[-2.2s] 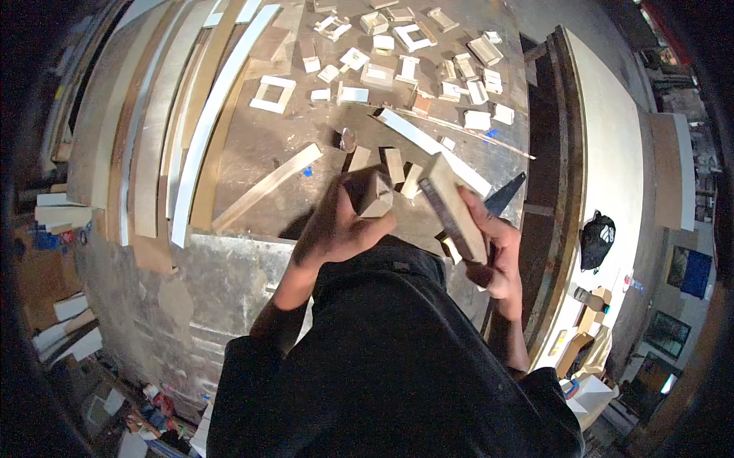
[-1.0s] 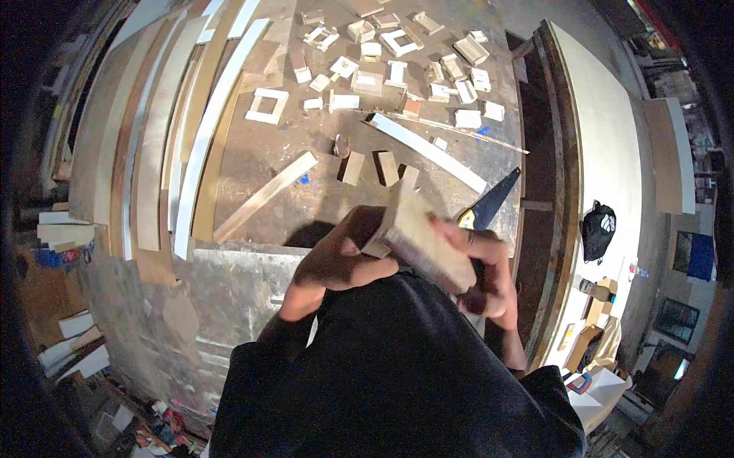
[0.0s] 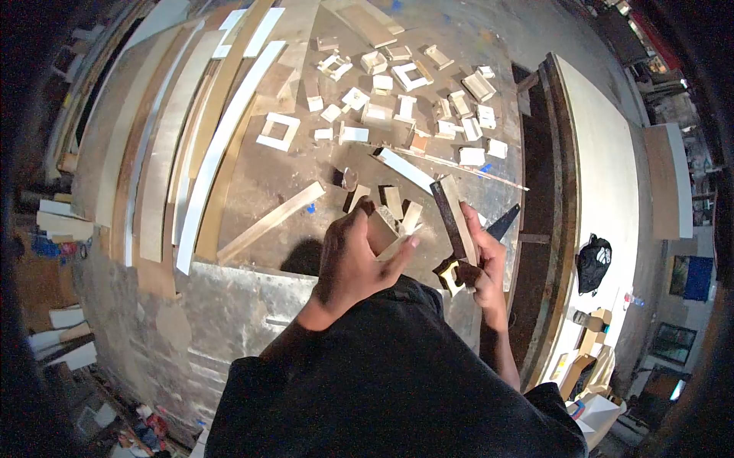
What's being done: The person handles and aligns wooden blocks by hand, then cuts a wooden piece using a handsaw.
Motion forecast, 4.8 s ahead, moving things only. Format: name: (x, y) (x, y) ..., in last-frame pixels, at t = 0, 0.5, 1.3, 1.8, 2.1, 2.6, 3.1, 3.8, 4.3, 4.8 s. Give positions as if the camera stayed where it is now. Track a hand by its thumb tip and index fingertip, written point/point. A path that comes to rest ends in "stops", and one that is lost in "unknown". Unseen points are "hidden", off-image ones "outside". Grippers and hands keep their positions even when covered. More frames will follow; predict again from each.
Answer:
wooden sanding block with dark abrasive face: (455, 220) (444, 232) (429, 250) (454, 247) (454, 242) (443, 246) (452, 243) (468, 252) (464, 237) (486, 243)
small pale wooden block: (385, 231) (401, 336) (506, 383) (549, 344) (549, 352) (509, 359) (374, 265) (392, 231) stops
small wooden block with rough end: (391, 199) (391, 199) (391, 199) (391, 199) (391, 199) (391, 199) (391, 199) (391, 199) (402, 207) (433, 231)
left hand: (410, 242)/(386, 212) (402, 256)/(398, 238) (434, 273)/(415, 250) (435, 246)/(423, 236) (446, 262)/(436, 245) (428, 284)/(421, 288) (369, 241)/(363, 235) (403, 198)/(386, 193) (411, 207)/(404, 200) (427, 251)/(440, 231)
right hand: (456, 271)/(462, 210) (449, 288)/(453, 218) (432, 300)/(447, 234) (462, 283)/(467, 225) (460, 283)/(462, 232) (457, 284)/(453, 244) (460, 270)/(464, 241) (471, 279)/(476, 254) (464, 267)/(469, 237) (479, 292)/(495, 235)

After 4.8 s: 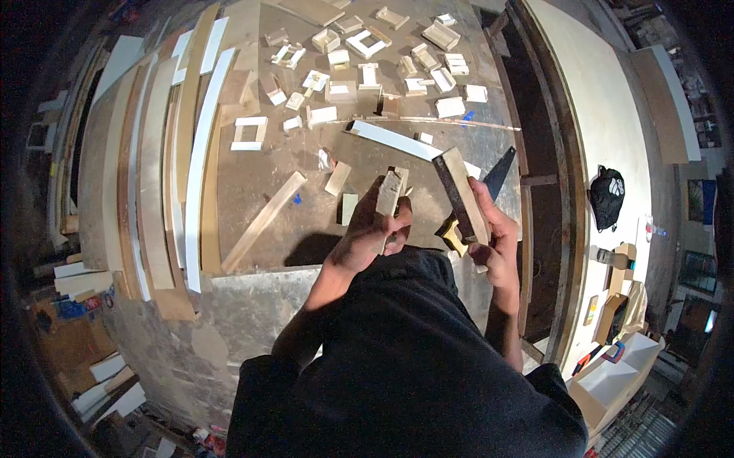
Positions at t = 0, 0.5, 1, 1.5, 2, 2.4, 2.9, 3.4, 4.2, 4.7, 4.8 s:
wooden sanding block with dark abrasive face: (461, 196) (465, 204) (466, 206) (465, 209) (463, 207) (463, 205) (469, 205) (473, 211) (438, 225) (421, 227) (423, 216)
small wooden block with rough end: (391, 195) (391, 228) (378, 236) (363, 238) (361, 236) (394, 244) (387, 247) (373, 244) (382, 225) (355, 203) (350, 196)
left hand: (383, 219)/(404, 193) (354, 215)/(420, 200) (341, 250)/(412, 226) (290, 233)/(390, 245) (312, 245)/(380, 226) (401, 280)/(364, 209) (363, 245)/(349, 249) (383, 256)/(361, 239) (382, 244)/(358, 212) (359, 221)/(337, 196) (358, 212)/(336, 190)
right hand: (464, 252)/(472, 185) (470, 267)/(473, 190) (471, 275)/(478, 191) (470, 274)/(476, 193) (467, 274)/(474, 191) (465, 270)/(476, 188) (465, 259)/(483, 186) (465, 263)/(488, 194) (432, 238)/(444, 210) (428, 262)/(434, 228) (430, 257)/(437, 214)

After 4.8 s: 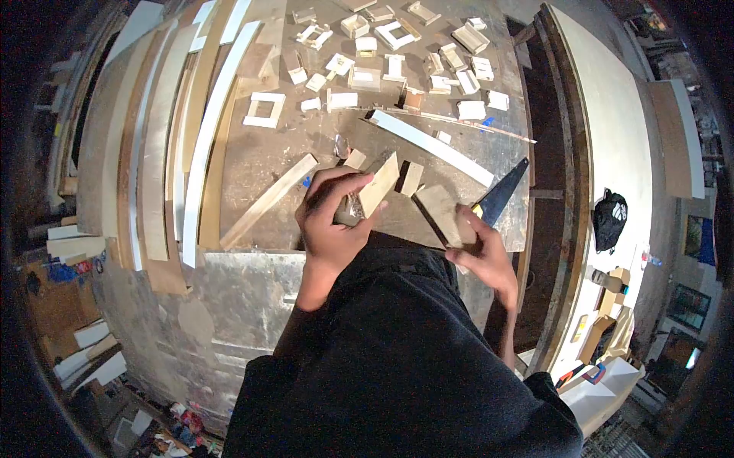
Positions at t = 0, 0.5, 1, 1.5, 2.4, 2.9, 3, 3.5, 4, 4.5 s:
wooden sanding block with dark abrasive face: (443, 215) (462, 191) (418, 208) (471, 196) (478, 199) (471, 190) (476, 198) (484, 205) (478, 225) (481, 230)
small wooden block with rough end: (377, 185) (374, 174) (386, 196) (389, 215) (404, 221) stops
small wooden block with dark spot: (409, 179) (409, 179) (409, 179) (409, 179) (426, 173) (428, 208) (433, 216) (426, 228) (424, 235) (430, 257)
left hand: (384, 203)/(366, 178) (382, 201)/(357, 171) (397, 211)/(384, 181) (384, 219)/(381, 204) (437, 190)/(415, 156) (436, 228)/(420, 182) (440, 234)/(429, 190) (431, 252)/(429, 231) (428, 244)/(432, 227) (445, 294)/(431, 232)
right hand: (446, 258)/(455, 215) (451, 231)/(490, 175) (425, 256)/(440, 193) (463, 228)/(487, 190) (467, 236)/(495, 191) (465, 240)/(499, 175) (468, 247)/(507, 183) (474, 251)/(509, 189) (475, 280)/(510, 208) (475, 284)/(500, 211)

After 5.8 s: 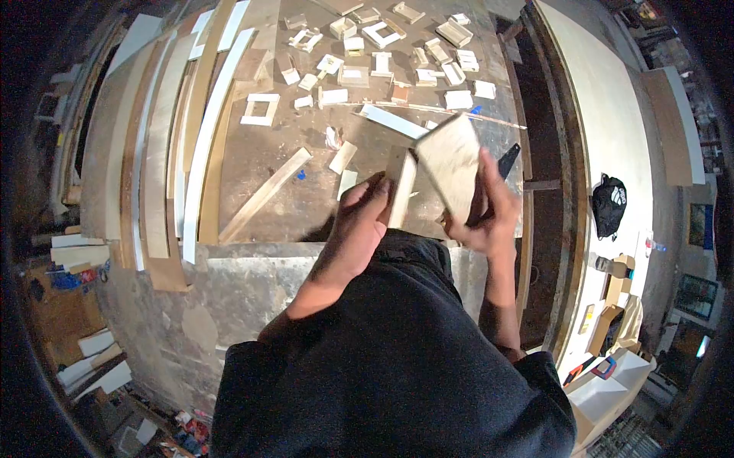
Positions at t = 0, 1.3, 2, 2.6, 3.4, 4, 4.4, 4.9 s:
wooden sanding block with dark abrasive face: (450, 165) (431, 175) (438, 212) (433, 194) (395, 190) (454, 192) (402, 202) (395, 191)
small wooden block with dark spot: (399, 187) (403, 190) (382, 170) (363, 161) (359, 165) (378, 194) (370, 202) (369, 222)
left hand: (388, 191)/(404, 177) (396, 187)/(420, 175) (366, 171)/(385, 163) (345, 149)/(366, 143) (322, 177)/(381, 146) (321, 165)/(395, 145) (333, 173)/(405, 169) (333, 196)/(379, 188)
right hand: (449, 211)/(484, 148) (422, 229)/(460, 160) (414, 261)/(472, 189) (414, 236)/(461, 176) (395, 254)/(427, 169) (437, 252)/(478, 177) (396, 268)/(435, 180) (386, 255)/(422, 167)

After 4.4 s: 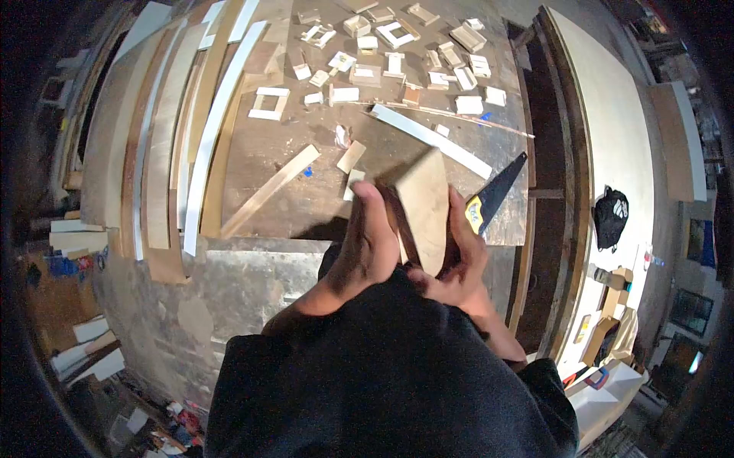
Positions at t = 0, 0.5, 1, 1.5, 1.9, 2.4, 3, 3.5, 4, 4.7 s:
wooden sanding block with dark abrasive face: (419, 208) (411, 196) (409, 183) (407, 145) (419, 139) (421, 141) (463, 119) (417, 134) (410, 167) (444, 174)
small wooden block with dark spot: (388, 206) (384, 226) (386, 200) (376, 135) (395, 125) (395, 132) (375, 117) (350, 136) (334, 167) (338, 168)
left hand: (353, 175)/(423, 175) (350, 198)/(394, 192) (367, 188)/(369, 166) (342, 116)/(378, 118) (366, 97)/(406, 110) (389, 123)/(411, 128) (403, 122)/(384, 70) (357, 131)/(348, 107) (319, 150)/(330, 129) (365, 171)/(344, 169)
right hand: (409, 274)/(452, 187) (400, 261)/(438, 173) (401, 247)/(436, 168) (403, 201)/(431, 130) (410, 190)/(439, 130) (405, 195)/(436, 126) (448, 175)/(480, 112) (412, 203)/(443, 116) (414, 216)/(426, 154) (454, 226)/(450, 159)

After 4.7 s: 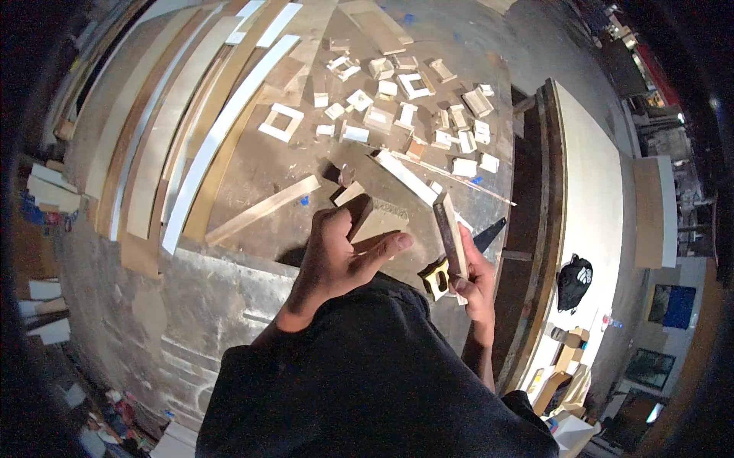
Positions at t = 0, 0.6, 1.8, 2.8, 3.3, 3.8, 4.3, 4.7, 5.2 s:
wooden sanding block with dark abrasive face: (452, 240) (472, 242) (463, 237) (485, 238) (465, 255) (468, 253) (436, 264) (430, 237) (427, 238)
small wooden block with dark spot: (382, 227) (399, 245) (411, 249) (414, 253) (418, 253) (416, 254) (412, 258) (380, 223) (388, 221)
left hand: (408, 237)/(384, 227) (406, 258)/(381, 257) (408, 240)/(405, 231) (410, 244)/(405, 225) (411, 261)/(409, 231) (422, 267)/(410, 248) (415, 264)/(405, 251) (382, 225)/(374, 214) (392, 225)/(389, 212)
right hand: (454, 286)/(456, 228) (470, 300)/(477, 230) (445, 283)/(490, 223) (470, 283)/(509, 226) (449, 302)/(491, 239) (458, 301)/(471, 237) (428, 307)/(455, 248) (425, 256)/(447, 236) (417, 255)/(443, 248)

